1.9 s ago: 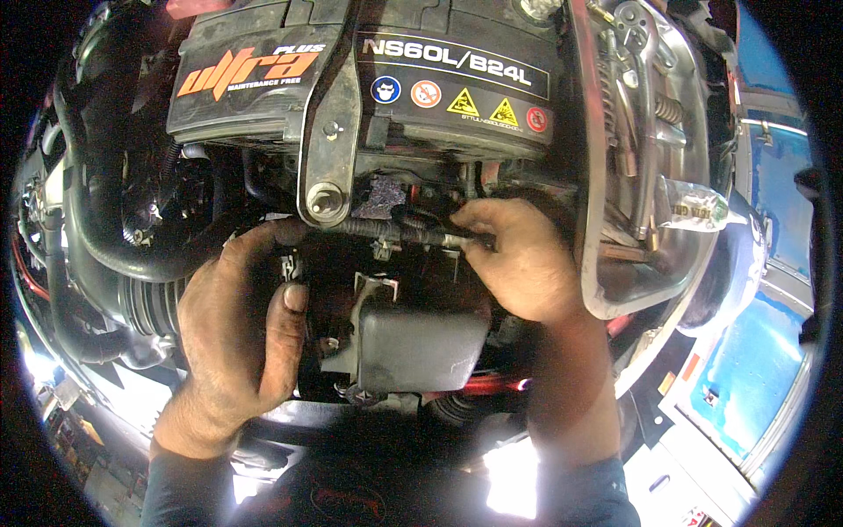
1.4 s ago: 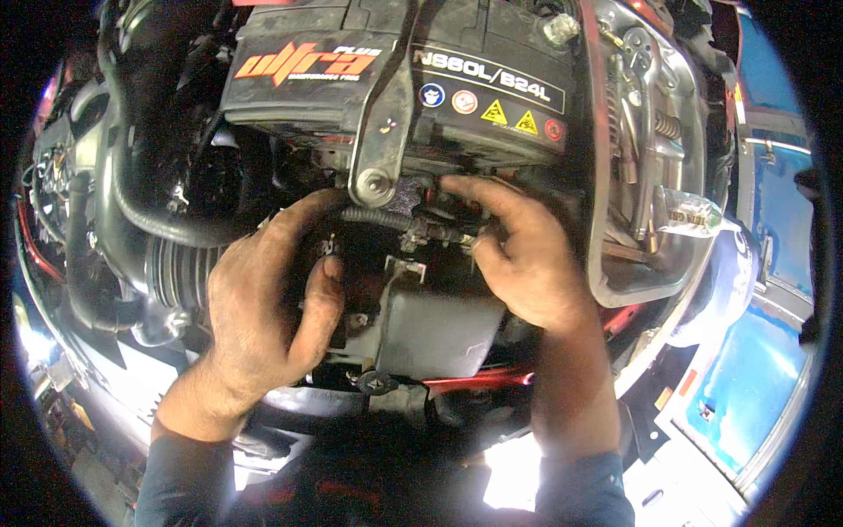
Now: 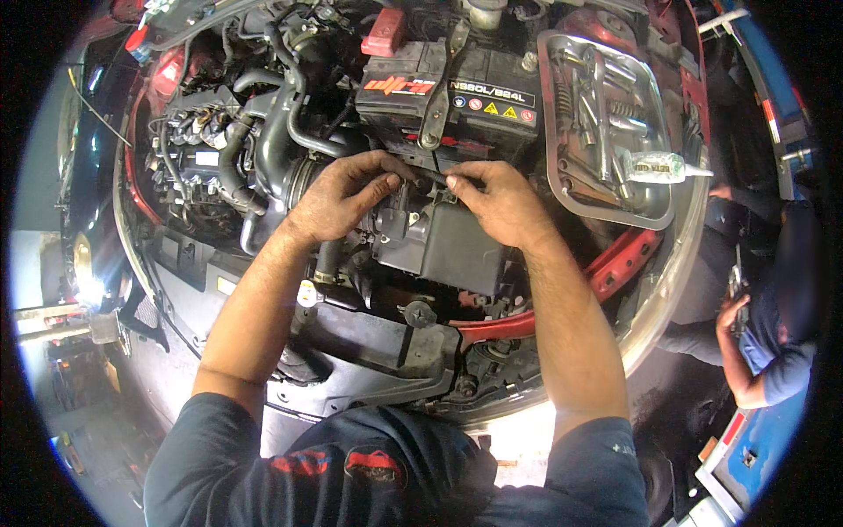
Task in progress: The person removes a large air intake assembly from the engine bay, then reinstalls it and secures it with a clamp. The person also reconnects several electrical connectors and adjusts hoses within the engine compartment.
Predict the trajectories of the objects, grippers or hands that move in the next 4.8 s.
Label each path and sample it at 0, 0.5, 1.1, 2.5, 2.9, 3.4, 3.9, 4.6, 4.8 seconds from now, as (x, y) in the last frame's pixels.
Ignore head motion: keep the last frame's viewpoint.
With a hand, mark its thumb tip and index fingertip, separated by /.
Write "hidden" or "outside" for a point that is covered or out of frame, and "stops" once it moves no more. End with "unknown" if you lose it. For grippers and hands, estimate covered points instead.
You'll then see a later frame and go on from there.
short black rubber breather hose: (228, 165) (228, 165) (230, 154) (245, 136) (252, 132) (248, 133) (249, 135) (273, 143) (284, 138)
left hand: (398, 183)/(404, 180) (407, 249)/(405, 188) (241, 162)/(220, 162) (241, 138)/(250, 141) (248, 119)/(269, 132) (257, 130)/(246, 129) (251, 142)/(244, 136) (252, 203)/(250, 200) (274, 186)/(291, 186)
right hand: (448, 182)/(450, 177) (450, 180)/(454, 178) (449, 175)/(455, 169) (458, 174)/(464, 169) (457, 174)/(463, 170) (456, 175)/(463, 168) (455, 177)/(460, 170) (475, 161)/(482, 146) (349, 190)/(343, 158)

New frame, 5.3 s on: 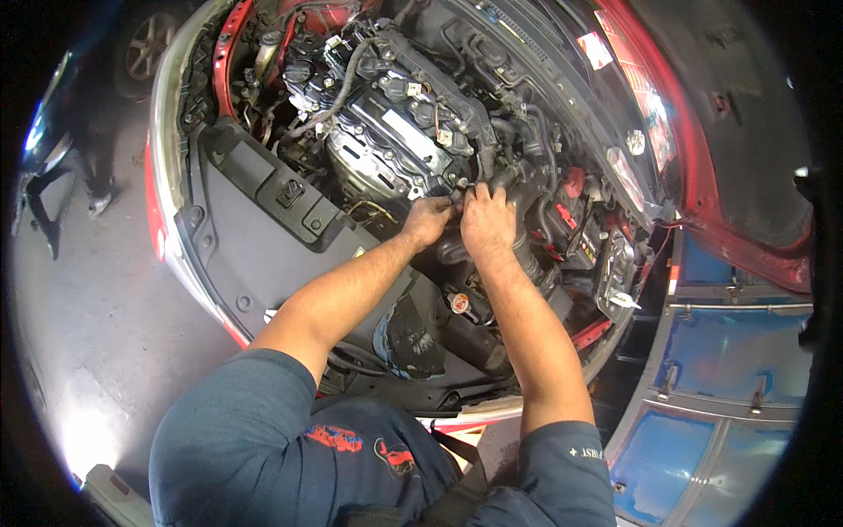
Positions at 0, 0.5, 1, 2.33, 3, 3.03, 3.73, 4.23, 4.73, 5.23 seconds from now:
short black rubber breather hose: (493, 186) (499, 194) (501, 199) (490, 196) (488, 192) (487, 193) (485, 192) (485, 190) (475, 199) (482, 191)
left hand: (457, 210)/(455, 210) (463, 212)/(464, 215) (470, 221)/(474, 223) (457, 210)/(464, 209) (455, 213)/(460, 209) (454, 212)/(459, 208) (456, 211)/(459, 209) (454, 209)/(457, 202) (458, 197)/(450, 204) (451, 190)/(447, 171)
right hand: (469, 210)/(473, 202) (487, 203)/(503, 192) (490, 208)/(502, 221) (463, 205)/(473, 196) (459, 203)/(470, 197) (460, 203)/(471, 196) (459, 204)/(472, 196) (461, 193)/(469, 190) (484, 195)/(490, 172) (471, 382)/(497, 370)

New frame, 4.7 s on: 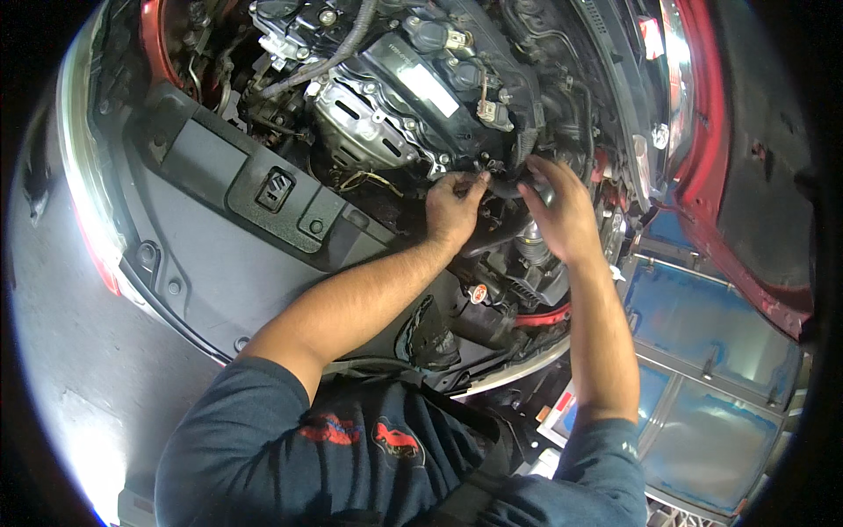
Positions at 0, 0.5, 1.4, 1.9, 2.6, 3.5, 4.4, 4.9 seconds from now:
short black rubber breather hose: (511, 188) (517, 177) (531, 175) stops
left hand: (485, 178)/(470, 180) (474, 165)/(466, 136) (411, 198)/(428, 153) (347, 295)/(361, 265) (369, 241)/(338, 217) (398, 104)/(368, 117) (338, 179)/(316, 146) (362, 271)/(338, 248)
right hand: (526, 190)/(534, 161) (476, 356)/(498, 341) (465, 345)/(484, 333) (466, 340)/(485, 328) (493, 359)/(510, 343) (523, 350)/(531, 337) (520, 374)/(519, 360) (508, 378)/(511, 373)

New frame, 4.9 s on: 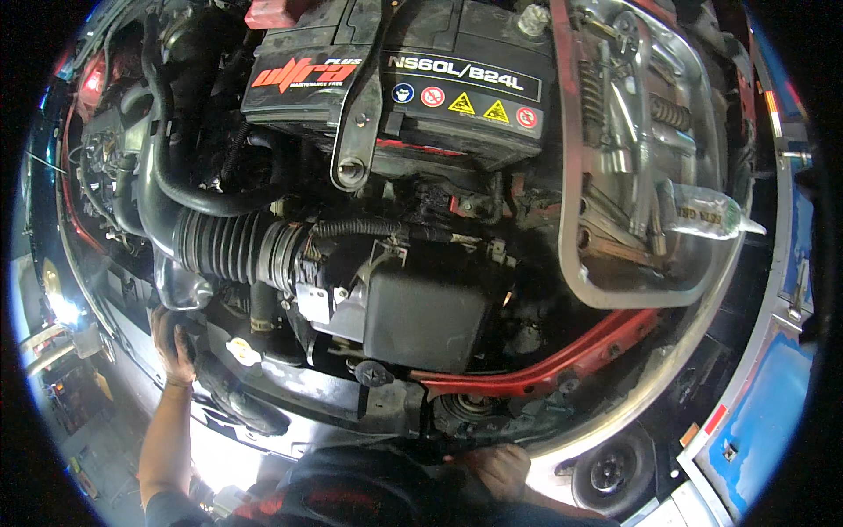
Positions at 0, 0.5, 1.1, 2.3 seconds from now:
left hand: (178, 330)/(173, 314) (179, 335)/(171, 321) (166, 330)/(155, 307) (162, 333)/(159, 310)
right hand: (465, 469)/(467, 464) (473, 480)/(471, 475) (448, 481)/(444, 474) (452, 488)/(451, 480)

